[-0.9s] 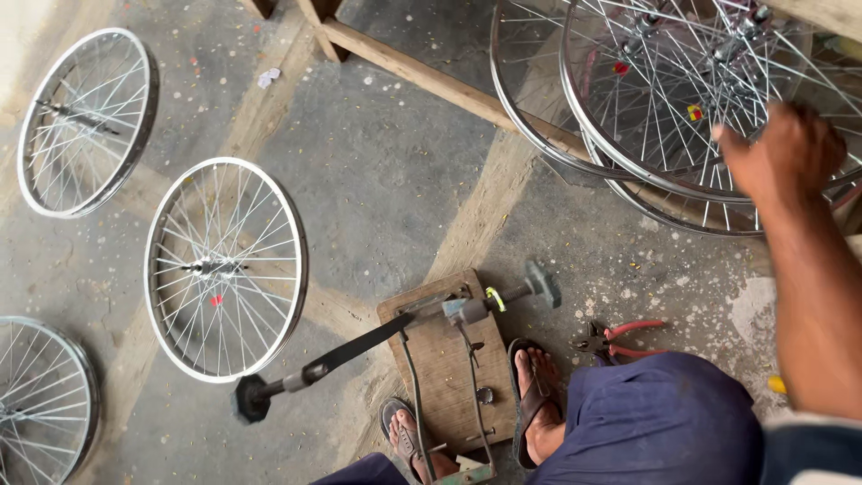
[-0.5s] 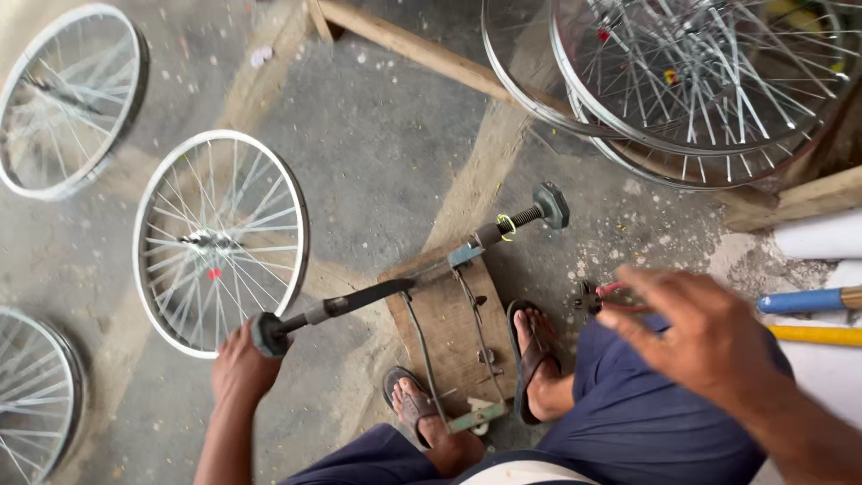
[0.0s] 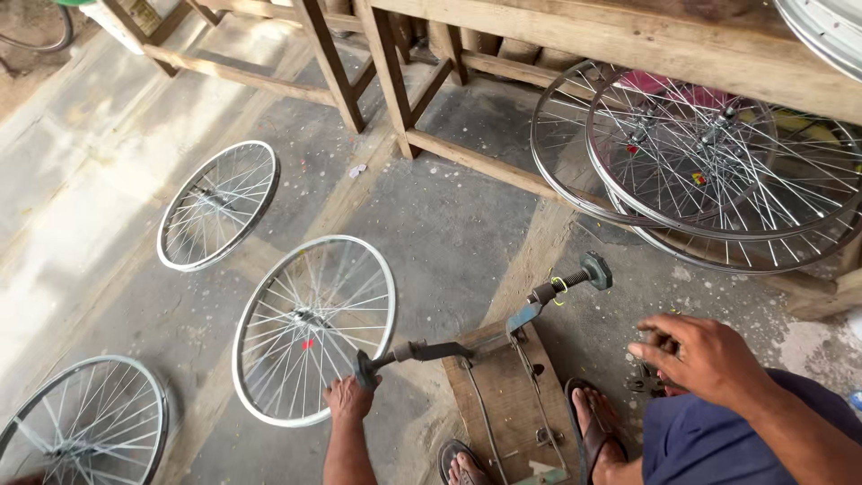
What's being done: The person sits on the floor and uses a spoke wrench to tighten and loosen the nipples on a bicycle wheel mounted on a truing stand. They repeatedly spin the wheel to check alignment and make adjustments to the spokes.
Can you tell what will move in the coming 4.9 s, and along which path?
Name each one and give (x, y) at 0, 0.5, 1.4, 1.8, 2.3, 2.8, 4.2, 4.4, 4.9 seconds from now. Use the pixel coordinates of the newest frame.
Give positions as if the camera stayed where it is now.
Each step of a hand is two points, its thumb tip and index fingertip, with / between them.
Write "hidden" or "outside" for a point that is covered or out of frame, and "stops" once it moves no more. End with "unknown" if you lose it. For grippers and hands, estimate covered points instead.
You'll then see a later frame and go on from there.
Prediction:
silver spoked bicycle wheel with red tag: (315, 327) (285, 321) (561, 236) (684, 252) (609, 257) (617, 195) (523, 304) (568, 288) (596, 329)
left hand: (386, 369)/(363, 370) (299, 343)/(284, 359) outside outside (502, 430)/(470, 400) (401, 427)/(425, 402) outside (431, 452)/(423, 448) (451, 441)/(444, 440)
right hand: (631, 352)/(640, 328) (646, 359)/(650, 333) (609, 360)/(493, 341) (756, 358)/(669, 333) (625, 313)/(590, 307) (613, 293)/(599, 292) (520, 356)/(505, 347) (533, 347)/(519, 339) (541, 335)/(530, 335)

